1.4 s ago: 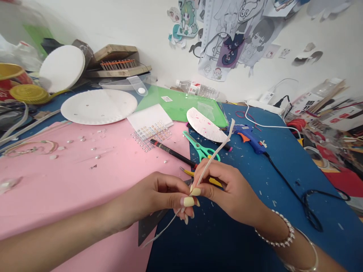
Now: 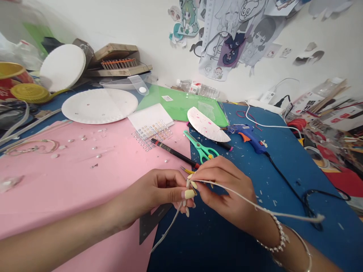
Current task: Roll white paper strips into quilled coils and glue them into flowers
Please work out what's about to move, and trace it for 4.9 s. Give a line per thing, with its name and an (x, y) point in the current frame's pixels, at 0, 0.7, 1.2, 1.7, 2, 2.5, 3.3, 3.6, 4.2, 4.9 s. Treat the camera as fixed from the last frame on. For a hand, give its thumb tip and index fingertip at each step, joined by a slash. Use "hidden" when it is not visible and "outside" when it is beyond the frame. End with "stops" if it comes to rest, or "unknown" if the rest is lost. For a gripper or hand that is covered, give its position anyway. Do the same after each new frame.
white paper strip: (192, 181) (187, 176) (190, 179) (192, 184) (191, 187) (191, 203) (191, 206) (191, 209) (191, 223) (191, 213)
left hand: (197, 193)/(194, 201) (193, 185)/(193, 194) (195, 186)/(193, 195) (196, 192)/(193, 200) (195, 194)/(192, 200) (195, 207)/(195, 213) (198, 212)/(202, 229) (197, 215)/(204, 232) (196, 238)/(211, 246) (196, 218)/(206, 243)
right hand: (198, 185)/(191, 182) (200, 182)/(191, 178) (198, 179)/(191, 179) (195, 187)/(190, 182) (192, 191)/(192, 185) (190, 213)/(189, 198) (193, 207)/(188, 201) (192, 209)/(191, 206) (192, 218)/(194, 216) (201, 202)/(198, 208)

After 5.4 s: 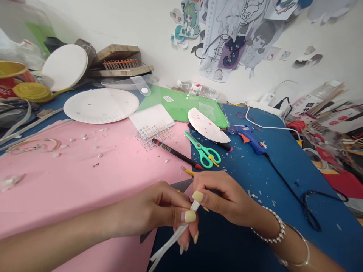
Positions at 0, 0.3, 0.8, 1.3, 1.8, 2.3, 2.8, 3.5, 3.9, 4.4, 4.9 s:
white paper strip: (192, 210) (192, 213) (190, 193) (191, 198) (191, 198) (194, 194) (191, 196) stops
left hand: (199, 215)/(207, 244) (200, 219)/(207, 255) (198, 201)/(196, 217) (199, 209)/(199, 217) (199, 211)/(195, 222) (197, 200)/(196, 220) (197, 203)/(193, 221) stops
right hand: (194, 195)/(202, 211) (194, 198)/(208, 214) (199, 177)/(207, 200) (197, 176)/(208, 198) (198, 178)/(209, 199) (199, 177)/(208, 197) (198, 178)/(209, 197) (197, 178)/(205, 194) stops

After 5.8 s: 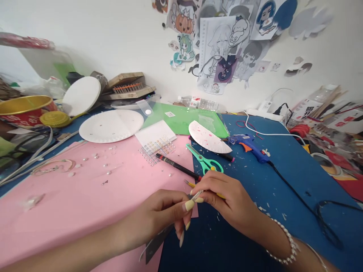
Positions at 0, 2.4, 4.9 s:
white paper strip: (195, 198) (194, 202) (185, 192)
right hand: (198, 194)/(192, 196) (197, 192)/(189, 197) (200, 208)/(193, 207)

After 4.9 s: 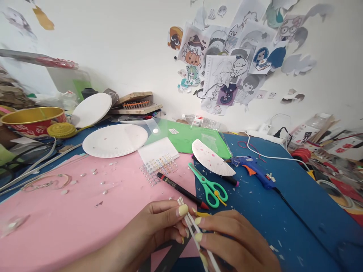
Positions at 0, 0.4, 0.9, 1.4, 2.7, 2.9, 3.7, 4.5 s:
white paper strip: (191, 224) (191, 219) (192, 224) (193, 231) (191, 244) (191, 245) (193, 240) (198, 230)
left hand: (189, 208)/(192, 221) (188, 206)/(194, 214) (194, 209)/(194, 225) (198, 216)/(195, 234) (201, 230)/(197, 250) (199, 232)/(195, 234) (203, 247)/(193, 250) (199, 249)/(205, 240)
right hand: (209, 247)/(201, 245) (207, 239)/(200, 237) (208, 232)/(200, 232) (206, 231)/(201, 231) (199, 247)/(197, 249) (199, 245)/(197, 250) (195, 250)/(190, 229) (197, 234)/(202, 227)

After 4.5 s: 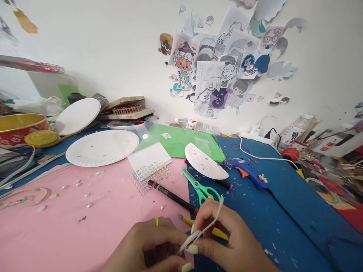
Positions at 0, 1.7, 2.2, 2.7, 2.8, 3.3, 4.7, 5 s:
white paper strip: (190, 241) (188, 242) (188, 243) (188, 245) (188, 248) (188, 242) (190, 246) (193, 251)
right hand: (189, 246)/(194, 238) (189, 252)/(189, 239) (192, 248)/(188, 237) (192, 248)/(189, 238) (193, 244)/(191, 239) (197, 241)/(196, 242) (196, 239)/(190, 246) (197, 245)/(191, 244)

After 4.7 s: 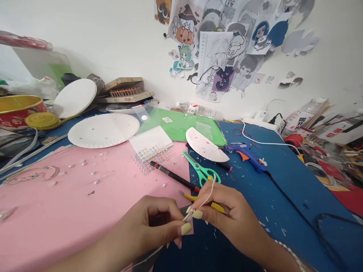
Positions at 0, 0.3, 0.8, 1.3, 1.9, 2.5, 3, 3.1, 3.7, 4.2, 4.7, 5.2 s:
white paper strip: (189, 216) (191, 220) (197, 212) (211, 188) (187, 214) (180, 207) (187, 220) (187, 219) (187, 217) (186, 214) (187, 218) (188, 225)
left hand: (193, 230)/(184, 238) (194, 232)/(190, 239) (181, 195)/(188, 229) (154, 169)/(185, 215) (191, 215)/(193, 234) (188, 207)/(187, 219) (191, 228)/(190, 236) (192, 228)/(191, 235) (192, 224)/(193, 234) (189, 219)/(190, 232) (193, 225)/(194, 235) (193, 235)/(195, 242)
right hand: (194, 211)/(189, 216) (195, 216)/(189, 215) (205, 204)/(200, 202) (223, 190)/(219, 185) (198, 227)/(189, 221) (202, 213)/(189, 207) (195, 216)/(192, 206) (195, 216)/(193, 209) (198, 215)/(200, 220) (198, 216)/(195, 220) (195, 209)/(194, 209) (191, 216)/(192, 221)

